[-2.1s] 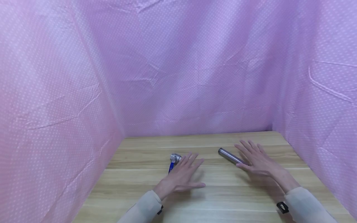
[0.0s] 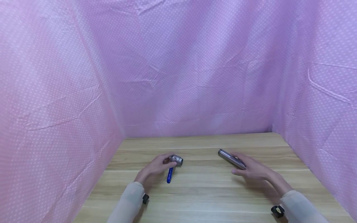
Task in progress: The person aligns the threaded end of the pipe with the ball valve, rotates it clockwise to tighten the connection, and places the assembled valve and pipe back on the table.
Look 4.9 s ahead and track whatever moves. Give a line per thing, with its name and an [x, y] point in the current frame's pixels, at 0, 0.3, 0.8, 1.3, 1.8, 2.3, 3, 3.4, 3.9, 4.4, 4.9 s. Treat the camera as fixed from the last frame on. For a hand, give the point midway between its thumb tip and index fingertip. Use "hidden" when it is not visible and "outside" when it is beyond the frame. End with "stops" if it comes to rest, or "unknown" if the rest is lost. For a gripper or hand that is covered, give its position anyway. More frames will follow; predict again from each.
steel ball valve with blue handle: [176, 160] [176, 161] [177, 161] [176, 161] [177, 160] [180, 157] [185, 150] [188, 147] stops
threaded steel pipe: [232, 159] [232, 159] [230, 161] [230, 160] [231, 160] [231, 158] [226, 151] [226, 147] [224, 147] stops
left hand: [174, 160] [174, 159] [174, 159] [174, 159] [176, 159] [179, 157] [182, 150] [185, 148] [189, 147] stops
right hand: [231, 163] [232, 163] [234, 167] [234, 168] [236, 167] [238, 161] [235, 154] [234, 150] stops

